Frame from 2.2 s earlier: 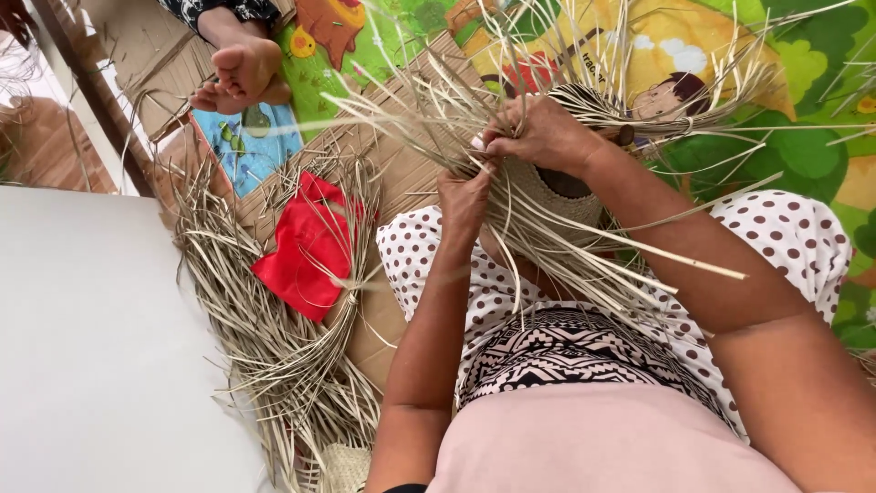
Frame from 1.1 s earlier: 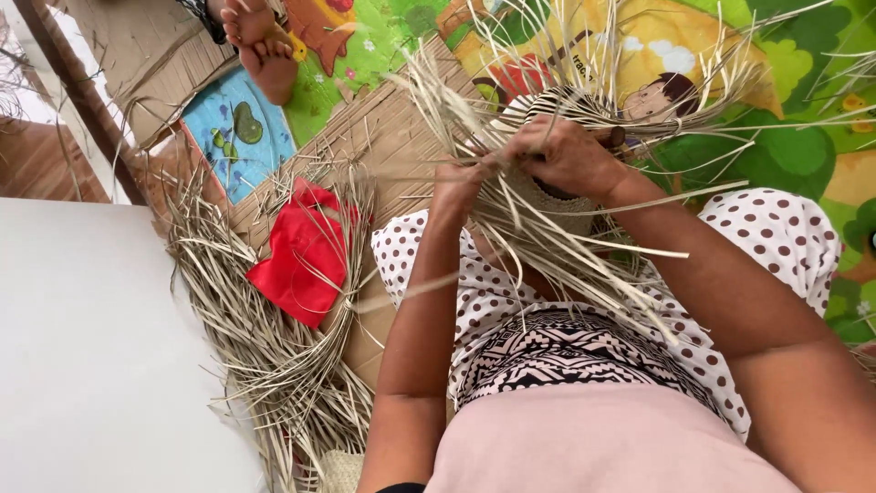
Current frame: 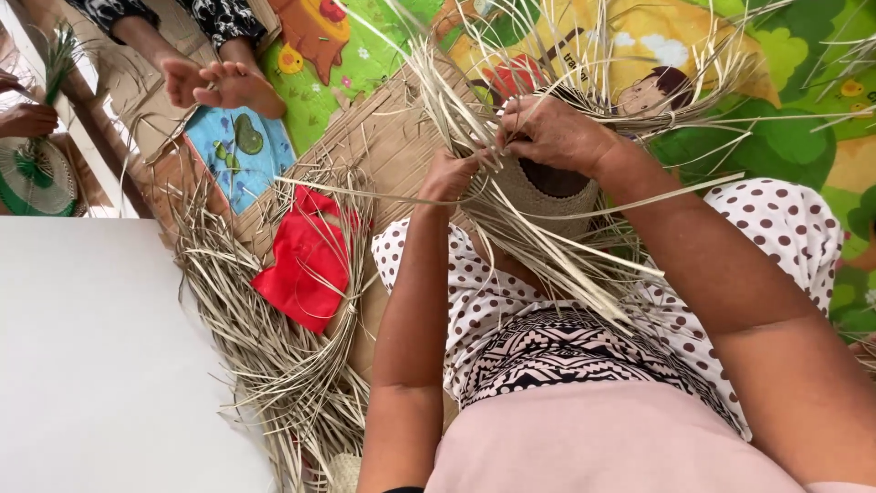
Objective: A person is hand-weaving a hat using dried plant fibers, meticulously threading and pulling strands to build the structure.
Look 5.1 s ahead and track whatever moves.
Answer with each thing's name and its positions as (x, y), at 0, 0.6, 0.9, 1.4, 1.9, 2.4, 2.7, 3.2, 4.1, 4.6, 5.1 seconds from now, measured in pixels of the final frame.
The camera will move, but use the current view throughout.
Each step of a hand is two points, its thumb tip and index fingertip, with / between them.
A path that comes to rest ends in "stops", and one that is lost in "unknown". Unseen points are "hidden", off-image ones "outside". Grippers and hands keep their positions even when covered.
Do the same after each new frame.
left hand: (493, 153)/(487, 153) (499, 149)/(491, 145) (506, 155)/(494, 143) (510, 150)/(499, 143) (506, 143)/(498, 145) (506, 145)/(502, 143) (504, 140)/(497, 143) (506, 141)/(492, 139) (511, 135)/(504, 133) (516, 142)/(506, 136) (517, 142)/(509, 142)
right hand: (507, 154)/(508, 146) (489, 114)/(485, 117) (501, 147)/(502, 137) (504, 140)/(502, 133) (516, 155)/(520, 155) (482, 128)/(484, 128) (501, 134)/(500, 128) (520, 110)/(512, 111) (516, 121)/(515, 118) (548, 131)/(538, 132) (538, 117)/(534, 121)

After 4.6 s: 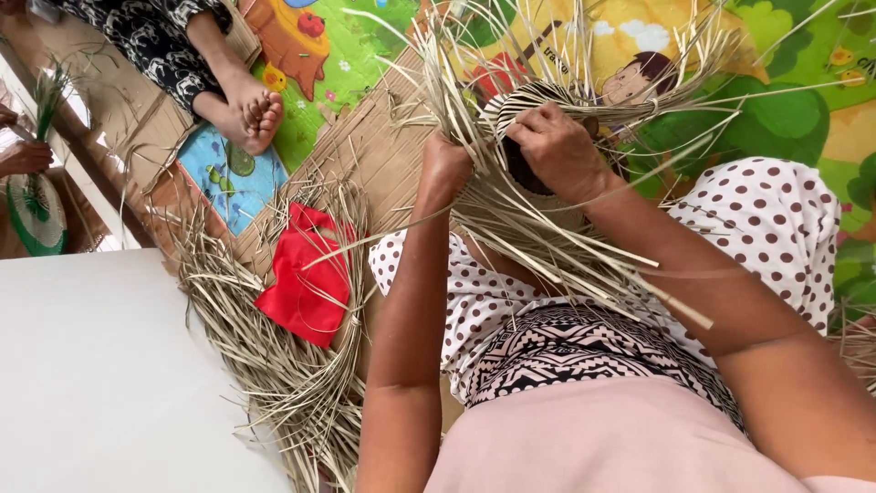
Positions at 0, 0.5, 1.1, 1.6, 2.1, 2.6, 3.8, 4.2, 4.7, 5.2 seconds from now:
partly woven straw hat on a wooden form: (534, 171) (527, 167) (527, 171) (530, 174) (532, 166) (525, 168) (532, 166) (520, 164) (508, 158) (521, 173)
left hand: (492, 145)/(482, 139) (493, 144)/(486, 146) (491, 143)/(482, 136) (491, 142)/(483, 136) (489, 143)/(480, 143) (464, 138)/(469, 128) (483, 136)/(465, 140) (474, 181)/(465, 182) (450, 179)/(449, 186) (481, 147)/(472, 150)
right hand: (522, 131)/(513, 133) (509, 119)/(506, 123) (513, 126)/(506, 119) (508, 115)/(504, 115) unknown

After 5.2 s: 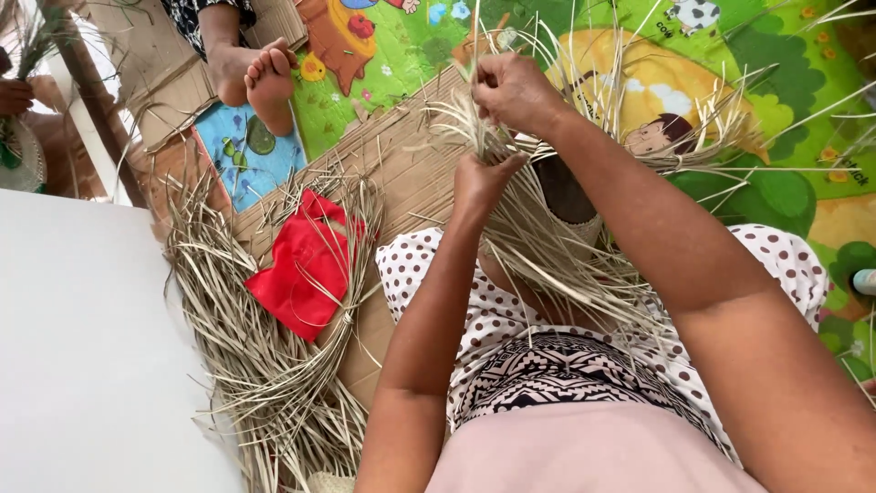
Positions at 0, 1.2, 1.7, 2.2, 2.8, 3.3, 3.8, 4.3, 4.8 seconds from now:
partly woven straw hat on a wooden form: (554, 192) (566, 183) (584, 176) (555, 182) (547, 180) (529, 198) (531, 197) (530, 196) (542, 177)
left hand: (523, 161)/(511, 162) (507, 187)/(502, 205) (497, 209)/(491, 204) (471, 215)/(478, 206) (469, 212)/(474, 209) (465, 209)/(472, 210) (471, 207)/(476, 208) (462, 202)/(466, 212) (465, 198)/(466, 192)
right hand: (480, 96)/(473, 95) (466, 257)/(471, 259) (466, 264)/(462, 270) (573, 183)/(560, 164) (489, 191)/(462, 201) (469, 193)/(465, 185) (465, 192)/(462, 188) (467, 200)/(467, 196) (435, 185)/(454, 177)

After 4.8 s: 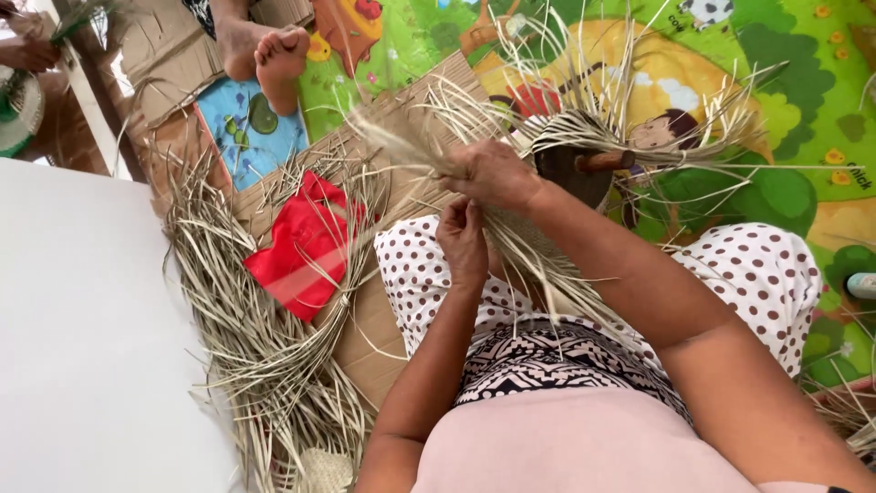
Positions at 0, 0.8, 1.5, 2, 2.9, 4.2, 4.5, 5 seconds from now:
partly woven straw hat on a wooden form: (554, 181) (546, 197) (544, 198) (547, 198) (554, 201) (563, 190) (556, 194) (561, 199)
left hand: (475, 200)/(476, 194) (478, 202)/(477, 195) (480, 202)/(479, 196) (486, 198)/(493, 196) (494, 194)/(493, 192) (497, 182)/(501, 196) (496, 182)/(499, 190) (502, 183)/(506, 186)
right hand: (445, 186)/(464, 178) (484, 187)/(482, 182) (479, 193)/(484, 187) (460, 180)/(458, 169) (474, 182)/(478, 173) (505, 188)/(510, 188) (485, 168)/(482, 163) (490, 163)/(492, 163)

